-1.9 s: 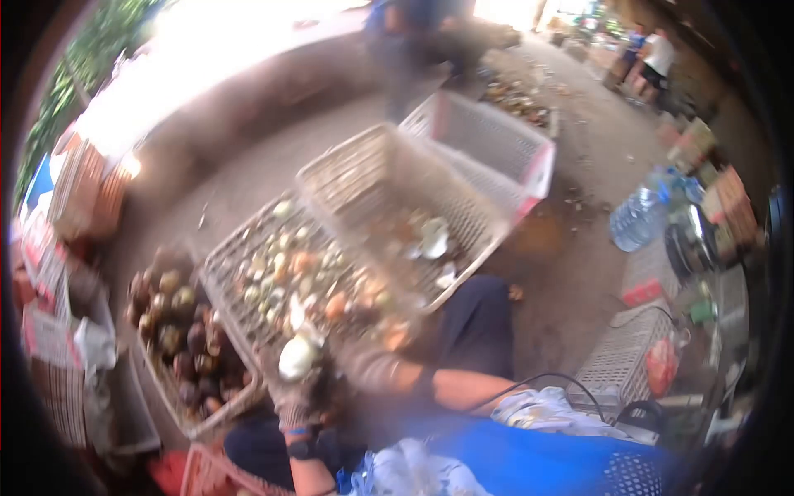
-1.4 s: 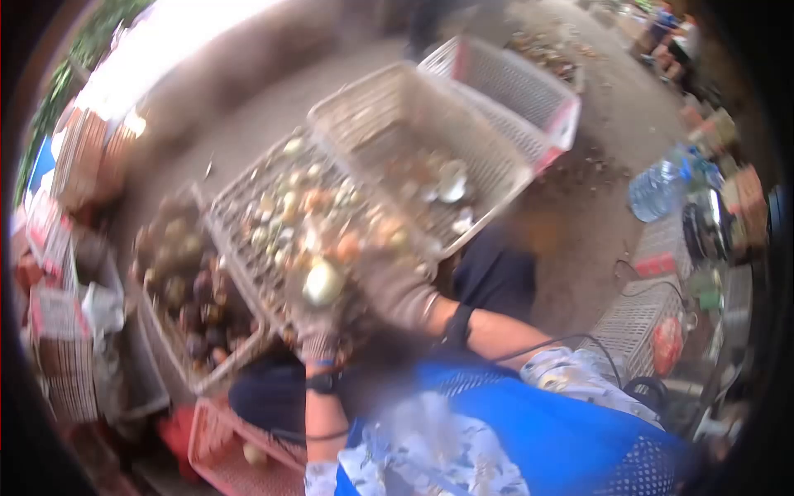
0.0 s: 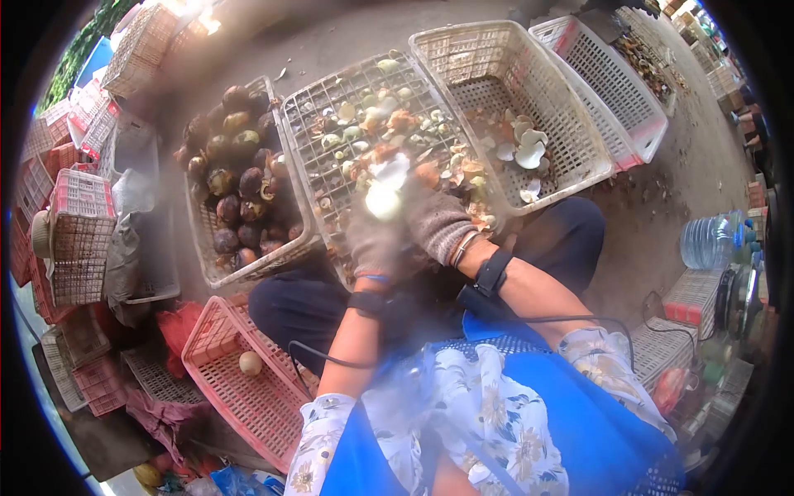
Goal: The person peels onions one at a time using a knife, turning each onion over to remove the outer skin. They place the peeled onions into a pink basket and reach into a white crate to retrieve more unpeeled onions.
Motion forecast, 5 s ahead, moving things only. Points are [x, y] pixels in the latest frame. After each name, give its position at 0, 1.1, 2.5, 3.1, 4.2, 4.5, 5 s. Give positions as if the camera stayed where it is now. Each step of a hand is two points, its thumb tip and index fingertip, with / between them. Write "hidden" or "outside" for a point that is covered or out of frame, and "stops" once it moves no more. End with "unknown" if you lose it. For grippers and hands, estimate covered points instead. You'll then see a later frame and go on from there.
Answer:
pale peeled onion: [383, 201] [402, 220] [372, 215] [372, 215] [386, 204] [382, 201] [385, 214]
paring knife: [399, 177] [412, 190] [396, 197] [408, 198] [412, 188] [408, 185] [404, 190]
left hand: [407, 208]/[371, 192] [416, 227]/[394, 198] [398, 223]/[364, 207] [395, 233]/[364, 202] [410, 218]/[381, 184] [412, 217]/[381, 185] [408, 230]/[375, 196]
right hand: [415, 218]/[411, 195] [439, 218]/[437, 205] [415, 230]/[418, 206] [420, 242]/[421, 222] [431, 238]/[436, 199] [429, 239]/[426, 202] [431, 236]/[427, 218]

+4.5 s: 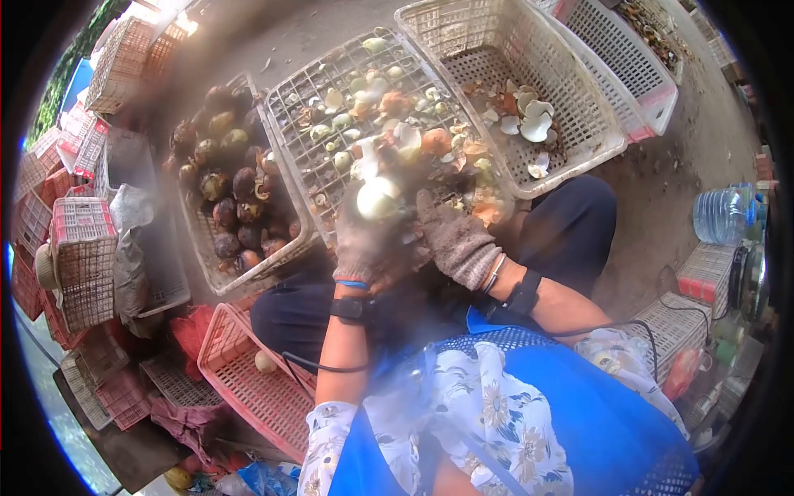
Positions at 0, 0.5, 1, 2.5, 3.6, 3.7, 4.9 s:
pale peeled onion: [377, 198] [381, 212] [389, 197] [376, 221] [397, 214] [402, 218] [225, 316]
paring knife: [404, 176] [402, 181] [386, 154] [409, 183] [425, 186] [412, 186] [407, 188]
left hand: [411, 214]/[374, 181] [408, 228]/[369, 193] [395, 218]/[371, 186] [396, 236]/[364, 203] [410, 232]/[372, 190] [411, 234]/[378, 189] [242, 339]/[221, 303]
right hand: [432, 234]/[426, 194] [434, 228]/[430, 209] [400, 207]/[407, 164] [437, 218]/[437, 209] [465, 213]/[463, 197] [455, 212]/[449, 196] [425, 237]/[410, 206]

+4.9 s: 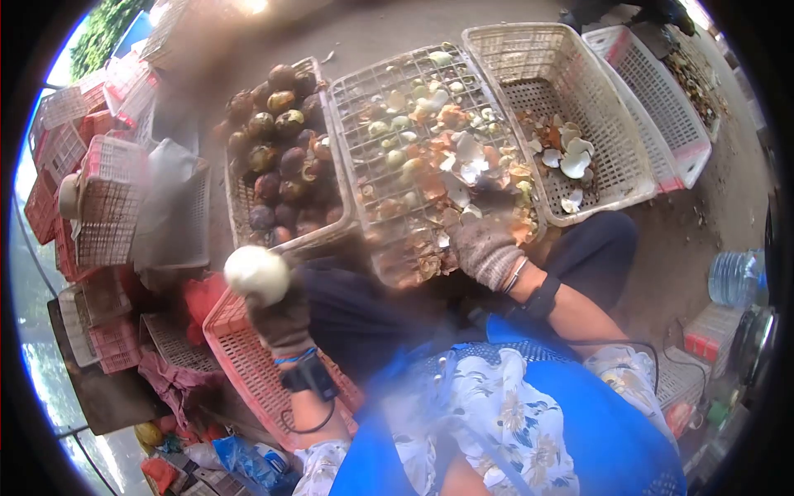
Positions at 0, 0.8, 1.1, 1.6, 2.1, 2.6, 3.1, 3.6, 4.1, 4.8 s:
paring knife: [455, 193] [426, 210] [425, 209] [417, 177] [503, 166] [433, 250] [428, 252] [460, 200] [456, 197] [437, 197]
reddish-purple unpeeled onion: [293, 162] [292, 156] [293, 158] [309, 151] [451, 232] [395, 238] [380, 230] [410, 243] [425, 237] [423, 233]
left hand: [269, 301]/[255, 264] [293, 154]/[280, 149] [298, 152]/[286, 149] [272, 169]/[296, 145] [436, 269]/[410, 188] [419, 248]/[410, 209] [411, 261]/[366, 196] [424, 258]/[421, 224] [443, 252]/[435, 225] [424, 249]/[424, 222]
right hand: [463, 241]/[454, 210] [446, 233]/[443, 210] [444, 228]/[442, 204] [446, 211]/[436, 180] [484, 230]/[469, 200] [463, 279]/[457, 242] [462, 275]/[453, 248] [477, 239]/[469, 221] [456, 247]/[454, 237] [435, 237]/[440, 203]

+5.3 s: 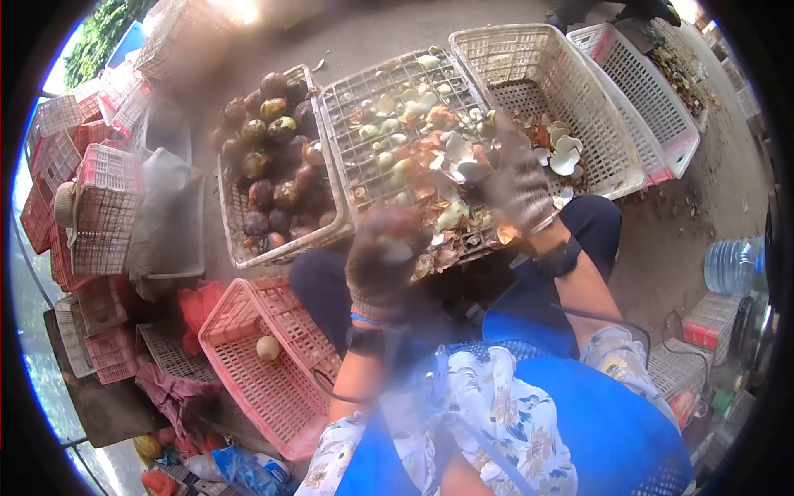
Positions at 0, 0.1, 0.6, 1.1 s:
paring knife: [453, 161] [458, 156] [453, 192] [411, 229]
reddish-purple unpeeled onion: [395, 231] [395, 230] [399, 225] [367, 215]
left hand: [389, 241]/[394, 214] [386, 243]/[393, 212] [408, 247]/[402, 209] [411, 238]/[348, 188]
right hand: [459, 174]/[469, 150] [449, 194]/[459, 169] [450, 224]/[454, 196] [446, 256]/[441, 229]

